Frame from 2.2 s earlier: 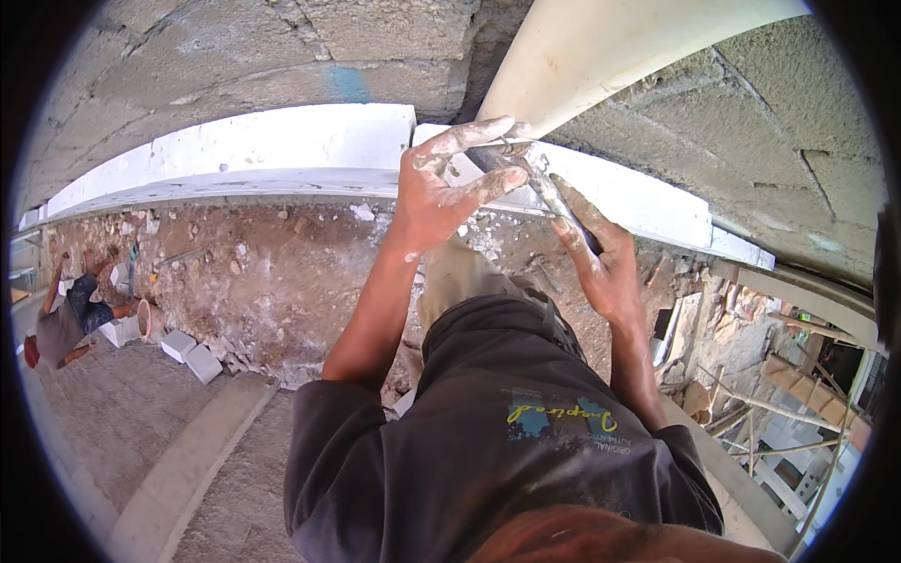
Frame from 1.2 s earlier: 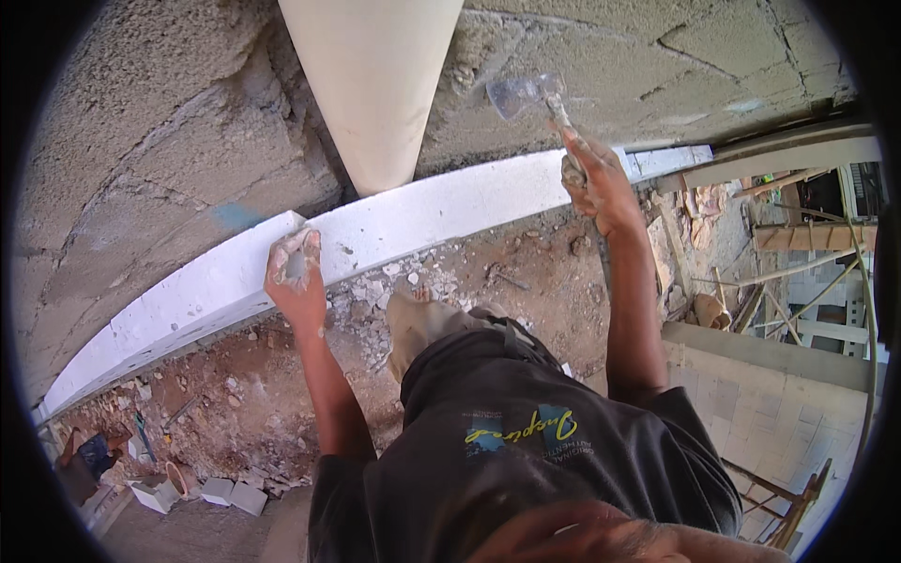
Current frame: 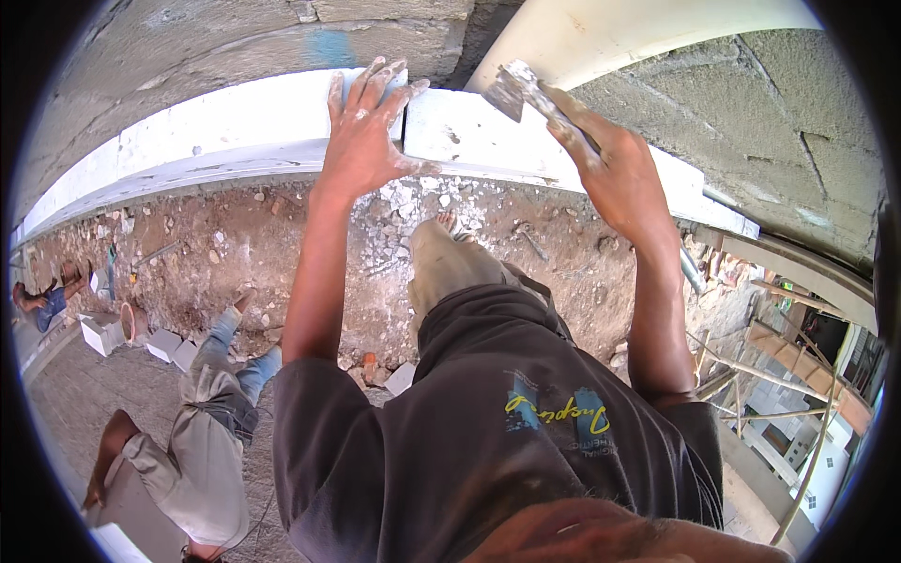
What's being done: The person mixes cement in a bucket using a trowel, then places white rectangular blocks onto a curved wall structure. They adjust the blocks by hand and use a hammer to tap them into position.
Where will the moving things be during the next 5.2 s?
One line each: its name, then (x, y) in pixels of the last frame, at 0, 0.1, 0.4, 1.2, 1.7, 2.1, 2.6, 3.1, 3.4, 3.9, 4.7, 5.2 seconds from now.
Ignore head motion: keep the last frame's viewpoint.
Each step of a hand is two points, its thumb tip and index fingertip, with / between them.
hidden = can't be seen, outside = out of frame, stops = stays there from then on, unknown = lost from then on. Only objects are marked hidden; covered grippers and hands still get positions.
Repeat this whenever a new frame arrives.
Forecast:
metal-handled hatchet: (566, 124) (554, 113) (541, 103) (536, 103) (540, 102) (558, 111) (587, 117) (600, 110) (616, 114) (691, 139) (678, 158) (687, 169)
small white block offcut: (393, 83) (393, 83) (392, 82) (392, 79) (392, 79) (390, 78) (380, 118) (375, 116) (363, 113) (398, 133) (527, 193) (466, 306)
left hand: (423, 160)/(425, 82) (423, 159)/(424, 82) (421, 159)/(423, 82) (426, 161)/(406, 80) (425, 159)/(407, 81) (418, 151)/(419, 78) (411, 152)/(401, 77) (406, 161)/(398, 78) (390, 157)/(376, 80) (394, 153)/(384, 104) (545, 184)/(519, 174) (479, 319)/(474, 289)
right hand: (564, 133)/(565, 107) (542, 112)/(542, 87) (542, 106)/(539, 91) (541, 106)/(527, 79) (550, 107)/(535, 77) (563, 116)/(546, 86) (584, 125)/(564, 96) (600, 120)/(576, 93) (620, 118)/(594, 96) (684, 152)/(690, 148) (670, 164)/(676, 160) (680, 176)/(681, 176)

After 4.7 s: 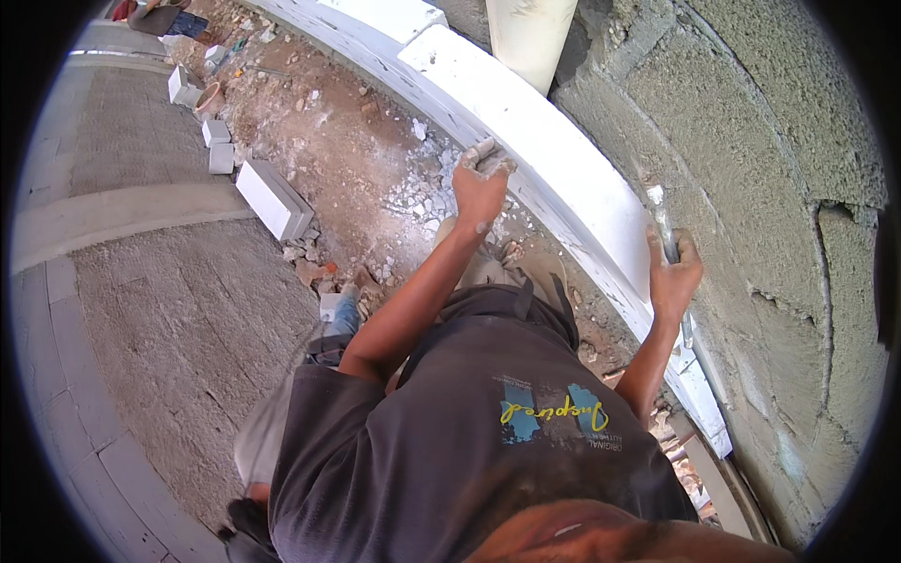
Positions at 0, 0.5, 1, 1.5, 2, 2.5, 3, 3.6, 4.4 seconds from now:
metal-handled hatchet: (666, 236) (667, 248) (653, 246) (689, 271) (658, 266) (658, 262) (643, 257) (641, 268) (645, 305)
long white block: (563, 169) (563, 169) (563, 169) (547, 139) (532, 155) (530, 160) (521, 179) (509, 174) (503, 202)
small white block offcut: (489, 162) (358, 175) hidden hidden hidden hidden hidden hidden hidden
left hand: (508, 162)/(495, 145) (357, 190)/(375, 172) (448, 204)/(438, 218) (584, 169)/(517, 144) (591, 176)/(501, 152) (580, 149)/(484, 130) (559, 155)/(465, 141) (495, 114)/(414, 119) (529, 199)/(420, 190)
right hand: (651, 234)/(664, 240) (653, 248)/(657, 254) (638, 252)/(643, 279) (668, 275)/(682, 277) (645, 287)/(665, 268) (645, 285)/(661, 265) (623, 287)/(647, 263) (626, 278)/(631, 275) (635, 308)/(631, 293)

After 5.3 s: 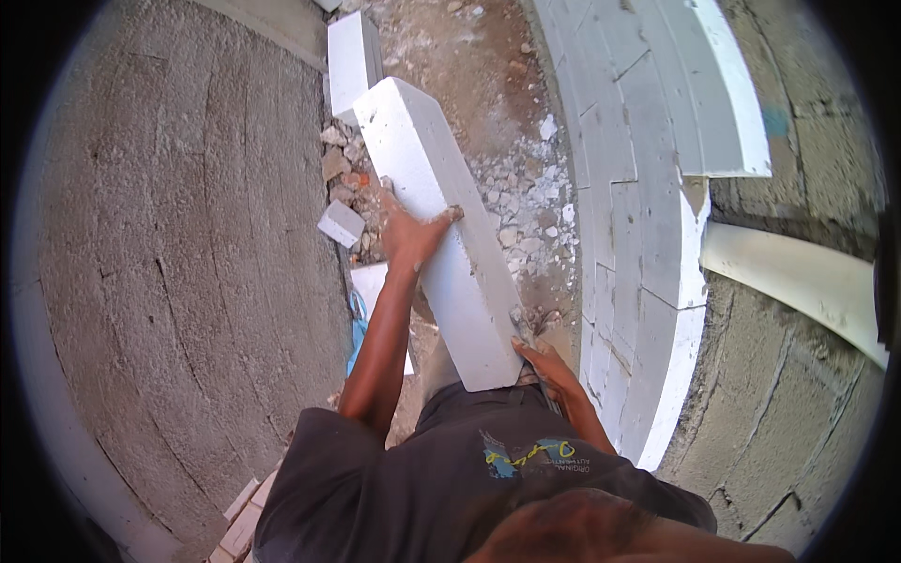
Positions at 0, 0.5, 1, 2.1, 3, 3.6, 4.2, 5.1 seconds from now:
metal-handled hatchet: (532, 349) (524, 300) (464, 202) (491, 159) (471, 130) (481, 112) stops
long white block: (443, 232) (415, 173) (400, 91) (417, 140) (416, 126) (429, 134) (429, 134) (419, 130)
left hand: (456, 216)/(377, 187) (428, 150)/(368, 141) (413, 82)/(367, 61) (434, 141)/(413, 119) (428, 141)/(400, 123) (443, 150)/(420, 128) (440, 152)/(417, 129) (426, 150)/(397, 135)
right hand: (515, 343)/(516, 339) (490, 267)/(493, 284) (437, 182)/(436, 195) (486, 154)/(487, 159) (469, 133)/(470, 143) (474, 123)/(472, 131) (468, 126)/(468, 134) (459, 123)/(458, 131)

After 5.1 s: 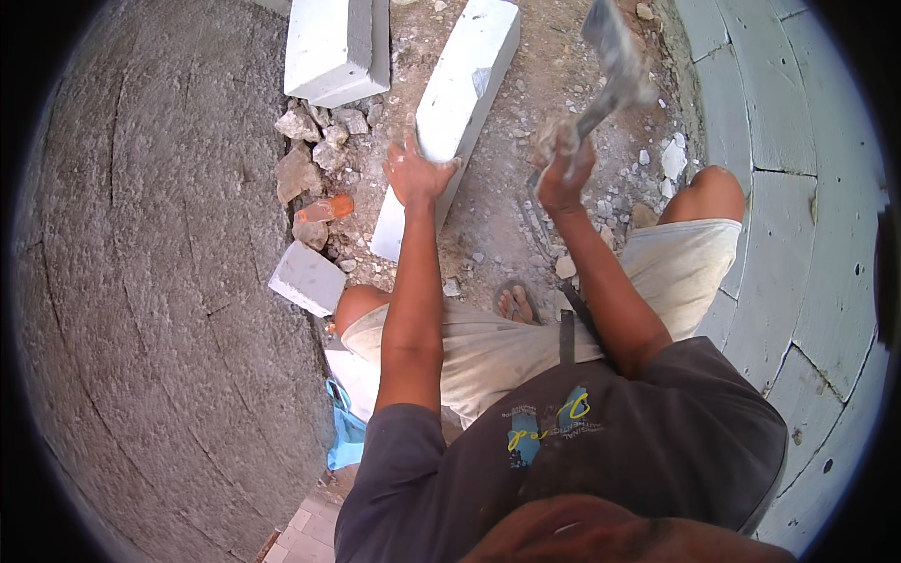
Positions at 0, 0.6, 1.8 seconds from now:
metal-handled hatchet: (594, 113) (505, 145) (586, 144)
right hand: (542, 130)/(533, 144) (490, 145)/(498, 164) (536, 145)/(530, 160)

